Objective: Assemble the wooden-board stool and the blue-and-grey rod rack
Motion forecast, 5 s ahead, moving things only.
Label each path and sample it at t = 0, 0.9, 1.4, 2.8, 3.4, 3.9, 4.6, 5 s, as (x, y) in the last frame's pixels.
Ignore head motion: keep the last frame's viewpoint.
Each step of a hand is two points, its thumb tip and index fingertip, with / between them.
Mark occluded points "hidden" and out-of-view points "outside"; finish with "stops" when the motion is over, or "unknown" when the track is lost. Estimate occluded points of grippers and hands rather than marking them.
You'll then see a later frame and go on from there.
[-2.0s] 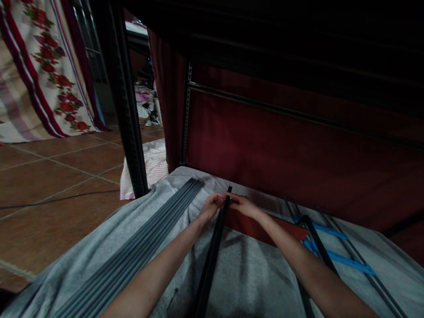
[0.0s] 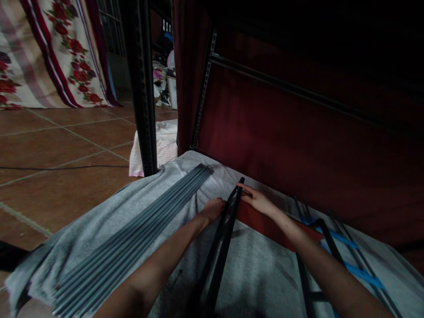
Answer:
right hand: (242, 198)/(236, 185) (243, 198)/(241, 185) (242, 199)/(239, 197) (242, 200)/(236, 190) stops

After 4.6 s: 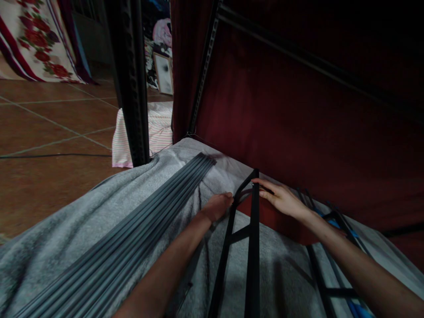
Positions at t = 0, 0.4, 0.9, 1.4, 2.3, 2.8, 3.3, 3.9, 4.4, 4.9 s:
small metal hex key: (232, 199) (231, 198) (232, 198) (232, 198) (232, 198) (233, 198) (230, 198) hidden hidden (191, 296)
right hand: (260, 193)/(251, 181) (260, 193)/(251, 181) (260, 193)/(251, 181) (260, 193)/(252, 181) (260, 193)/(252, 180) (260, 193)/(251, 180) (259, 193)/(250, 179) (279, 203)/(276, 177) outside outside

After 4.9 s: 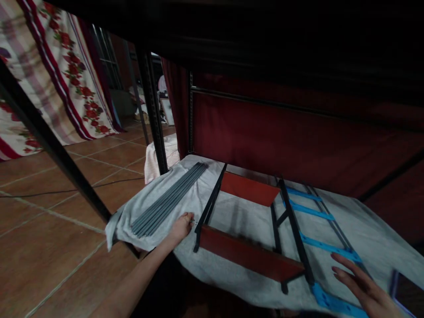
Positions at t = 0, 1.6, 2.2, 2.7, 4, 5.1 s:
small metal hex key: (191, 221) (308, 200) (294, 193) (287, 193) (285, 190) (284, 190)
left hand: (189, 227)/(193, 225) (276, 190)/(283, 182) (279, 190)/(285, 189) (280, 191)/(286, 190) (279, 192)/(284, 191) (277, 192)/(276, 191)
right hand: (336, 273)/(329, 254) (312, 201)/(307, 201) (297, 193)/(294, 195) (290, 195)/(288, 194) (288, 192)/(284, 189) (285, 189)/(282, 191)

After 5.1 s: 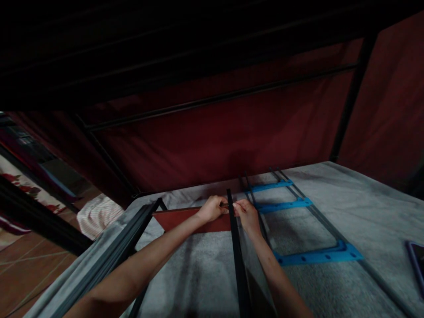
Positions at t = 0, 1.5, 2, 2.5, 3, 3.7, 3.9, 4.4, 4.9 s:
left hand: (228, 212)/(227, 211) (230, 212)/(237, 205) (230, 212)/(237, 206) (230, 212)/(237, 208) (231, 212)/(237, 207) (230, 212)/(238, 203) (229, 212)/(239, 202) (229, 212)/(231, 204) (230, 212)/(238, 199)

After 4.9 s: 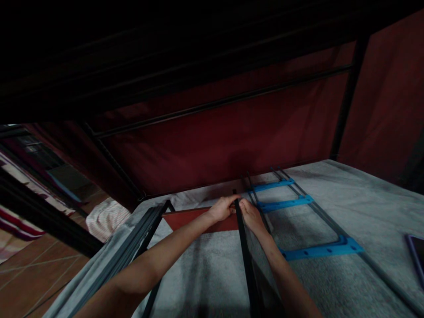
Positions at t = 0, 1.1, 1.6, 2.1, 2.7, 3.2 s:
right hand: (241, 204)/(239, 208) (242, 205)/(238, 207) (241, 204)/(238, 206) (240, 204)/(236, 206) (247, 226)/(243, 226) (243, 220)/(242, 227)

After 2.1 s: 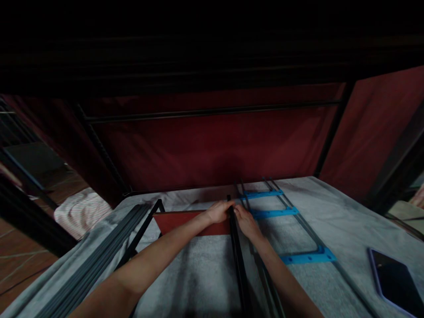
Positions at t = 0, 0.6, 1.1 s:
right hand: (236, 211)/(232, 212) (238, 232)/(234, 232) (235, 226)/(233, 233)

